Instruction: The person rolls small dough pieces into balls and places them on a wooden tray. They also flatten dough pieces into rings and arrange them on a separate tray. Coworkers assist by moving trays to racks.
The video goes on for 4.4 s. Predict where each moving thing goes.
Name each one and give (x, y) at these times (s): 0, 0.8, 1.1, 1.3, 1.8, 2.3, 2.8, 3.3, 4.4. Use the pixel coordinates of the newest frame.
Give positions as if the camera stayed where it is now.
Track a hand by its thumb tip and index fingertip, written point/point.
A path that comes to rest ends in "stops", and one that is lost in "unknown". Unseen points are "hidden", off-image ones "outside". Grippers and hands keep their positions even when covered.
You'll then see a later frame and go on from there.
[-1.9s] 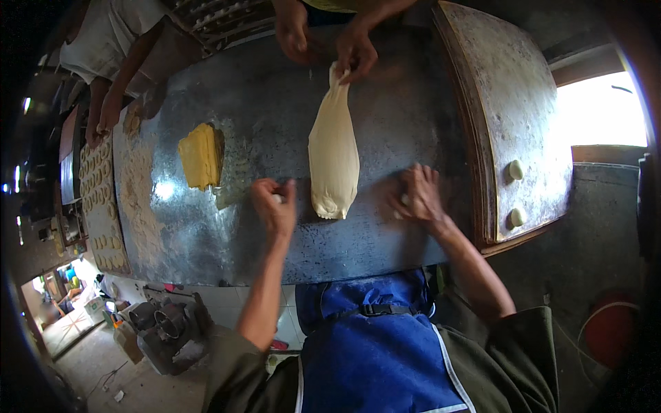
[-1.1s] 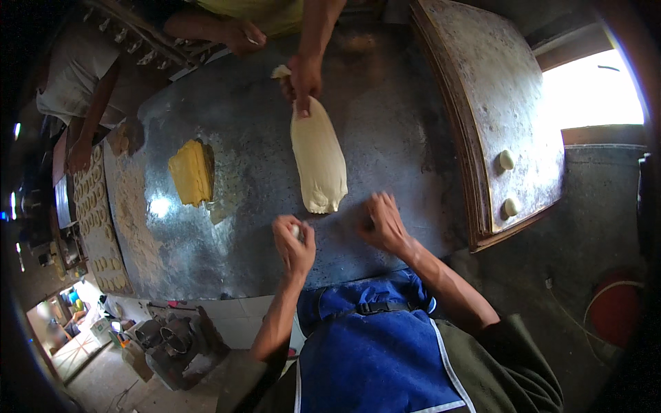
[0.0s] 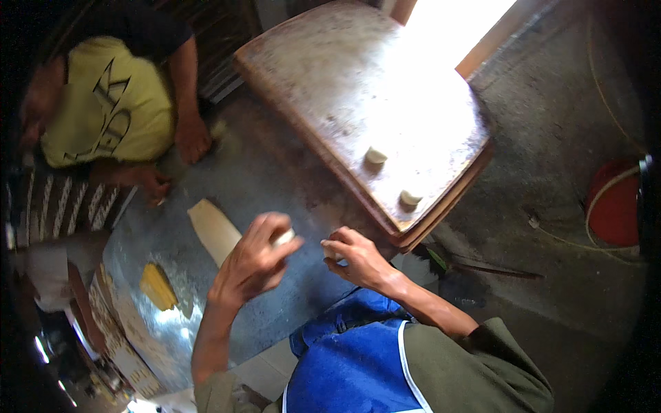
small dough ball: (283, 237) (418, 124) stops
small dough ball: (333, 251) (444, 160) stops
long slab of pale dough: (217, 231) (217, 231) (222, 236) (223, 240) (227, 243) (226, 255) stops
small dough ball: hidden hidden hidden hidden hidden (307, 311) (229, 292) (255, 318) (228, 319)
small dough ball: hidden hidden hidden hidden (310, 326) (238, 283) (292, 247) (320, 280) (336, 234)
left hand: (276, 258)/(290, 245) (311, 270)/(283, 247) (244, 268)/(231, 259) (265, 294)/(253, 285) (263, 248)/(265, 255) (291, 328)/(292, 326) (230, 286)/(214, 291) (260, 305)/(246, 308) (240, 310)/(230, 313)
right hand: (334, 259)/(330, 242) (336, 254)/(299, 281) (280, 270)/(279, 278) (240, 260)/(247, 275) (289, 336)/(282, 325) (236, 292)/(244, 290) (285, 265)/(280, 241) (307, 291)/(305, 274) (315, 245)/(314, 236)

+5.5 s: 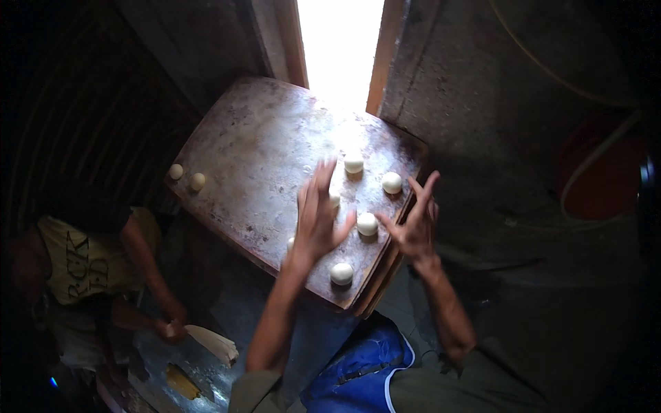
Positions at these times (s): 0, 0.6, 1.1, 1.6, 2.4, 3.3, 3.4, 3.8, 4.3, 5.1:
long slab of pale dough: (214, 345) (211, 332) (223, 341) (215, 328) (195, 373) stops
small dough ball: hidden hidden hidden hidden (214, 398) (223, 384) (242, 382) (249, 384) (251, 395) (251, 393)
small dough ball: hidden hidden hidden (230, 406) (196, 353) (278, 331) (276, 356) (279, 353) (299, 348) (301, 326)
left hand: (348, 209)/(331, 163) (236, 347)/(216, 340) (254, 365)/(261, 360) (214, 316)/(221, 319) (224, 394)/(229, 387) (240, 371)/(219, 377) (244, 370)/(228, 374) (250, 374)/(238, 380) (259, 380)/(249, 383) (261, 395)/(255, 385)
right hand: (385, 207)/(440, 170) (272, 351)/(273, 353) (235, 348)/(250, 348) (245, 405)/(229, 395) (198, 352)/(192, 346) (281, 339)/(271, 323) (275, 356)/(269, 339) (287, 357)/(276, 341) (297, 348)/(286, 342) (307, 323)/(301, 316)

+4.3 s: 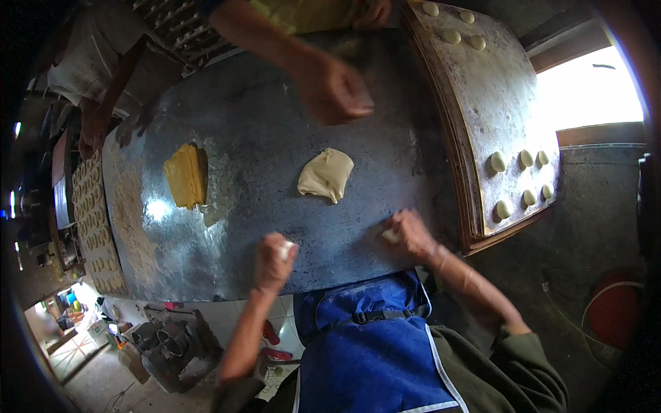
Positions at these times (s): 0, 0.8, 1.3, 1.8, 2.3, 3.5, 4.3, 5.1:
long slab of pale dough: (325, 174) (325, 174) (325, 174) (325, 174) (325, 174) (325, 174) (325, 174) (314, 202)
small dough ball: (285, 250) (274, 245) (277, 252) (277, 223) (281, 246) (550, 157) (556, 163) (556, 163)
small dough ball: (390, 235) (401, 216) (401, 240) (382, 197) (394, 226) (531, 202) (560, 190) (560, 190)
left hand: (302, 237)/(292, 234) (275, 256)/(284, 240) (291, 235)/(276, 228) (288, 225)/(277, 224) (295, 233)/(283, 232) (539, 160)/(569, 152) (318, 199)/(294, 174) (318, 212)/(323, 212)
right hand: (371, 233)/(374, 220) (396, 219)/(403, 209) (391, 230)/(394, 219) (376, 207)/(388, 191) (374, 210)/(382, 204) (535, 210)/(548, 202) (379, 269)/(360, 242) (323, 209)/(313, 191)

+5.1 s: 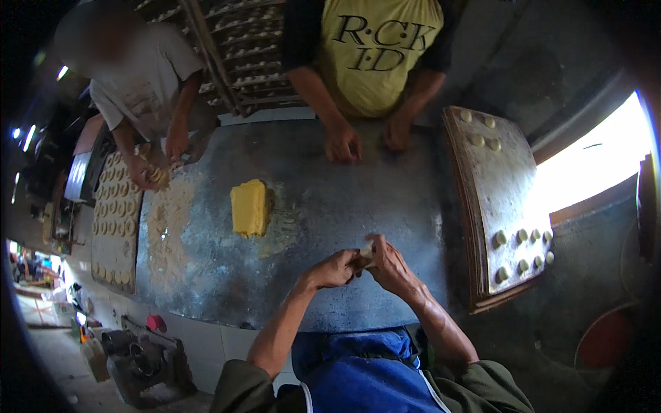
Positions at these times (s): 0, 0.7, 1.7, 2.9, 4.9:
long slab of pale dough: (366, 255) (397, 229) hidden hidden hidden
dough disc shaped into a ring: hidden hidden (134, 272) (196, 264) (139, 282)
dough disc shaped into a ring: hidden hidden (126, 272) (169, 269) (150, 268)
left hand: (365, 264)/(366, 266) (313, 318)/(303, 291) (142, 338)/(146, 328) (176, 268)/(176, 261) (137, 274)/(141, 274)
right hand: (370, 262)/(366, 246) (344, 294)/(349, 256) (135, 270)/(127, 259) (197, 265)/(201, 262) (134, 275)/(142, 273)

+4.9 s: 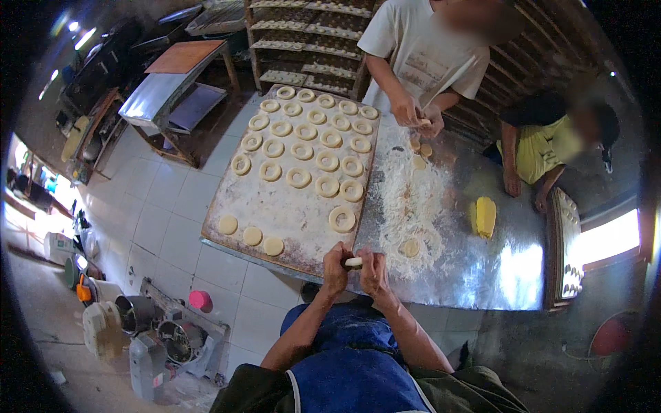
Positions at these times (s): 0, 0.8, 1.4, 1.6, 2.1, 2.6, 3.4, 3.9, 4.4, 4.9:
dough disc shaped into a ring: (354, 262) (335, 259) stops
dough disc shaped into a ring: (410, 248) (409, 249) (445, 253) (442, 256) (424, 256) (400, 261) (321, 266) (299, 250) (304, 251) (304, 251)
dough disc shaped into a ring: (273, 246) (273, 246) (273, 246) (273, 246) (273, 246) (273, 246) (273, 246) (273, 246) (271, 260) (418, 263)
dough disc shaped into a ring: (252, 235) (252, 235) (252, 235) (252, 235) (252, 235) (252, 235) (252, 235) (252, 235) (249, 239) (407, 259)
left hand: (346, 252)/(349, 253) (332, 252)/(328, 245) (429, 252)/(429, 245) (426, 267)/(429, 247) (404, 244)/(406, 255) (384, 246)/(388, 257) (292, 253)/(306, 259) (294, 252)/(285, 251) (254, 242)/(252, 234) (407, 257)/(405, 246)
right hand: (361, 253)/(355, 252) (409, 255)/(417, 248) (430, 261)/(432, 242) (437, 248)/(429, 246) (426, 242)/(409, 252) (409, 244)/(392, 257) (321, 263)/(324, 258) (307, 246)/(304, 228) (282, 265)/(273, 255) (421, 262)/(428, 256)

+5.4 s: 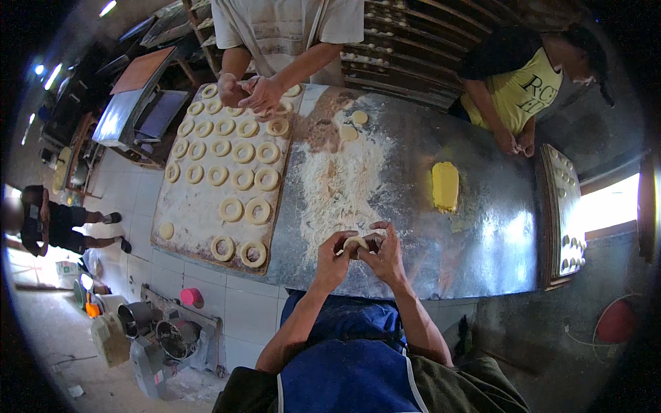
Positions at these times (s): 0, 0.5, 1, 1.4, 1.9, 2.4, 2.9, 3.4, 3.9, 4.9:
dough disc shaped into a ring: (356, 244) (342, 247) (305, 247) (279, 254) (199, 236) stops
dough disc shaped into a ring: hidden hidden hidden (330, 247) (330, 247) (330, 247) (343, 247) (361, 242) (344, 254) (275, 254)
flat dough disc: (166, 230) (166, 230) (166, 230) (166, 230) (166, 230) (166, 230) (185, 223) (344, 226) stops
left hand: (355, 243)/(354, 235) (326, 241)/(328, 237) (289, 232)/(300, 242) (263, 239)/(272, 247) (188, 233)/(193, 238) (179, 228)/(165, 228) (185, 217)/(180, 219) (356, 243)/(354, 236) (340, 257)/(333, 238) (267, 239)/(275, 246)
right hand: (359, 251)/(367, 229) (355, 227)/(344, 247) (316, 226)/(308, 239) (278, 245)/(280, 237) (206, 238)/(212, 224) (341, 243)/(344, 228) (345, 250)/(354, 239) (359, 249)/(373, 232) (347, 245)/(343, 232) (282, 238)/(286, 242)

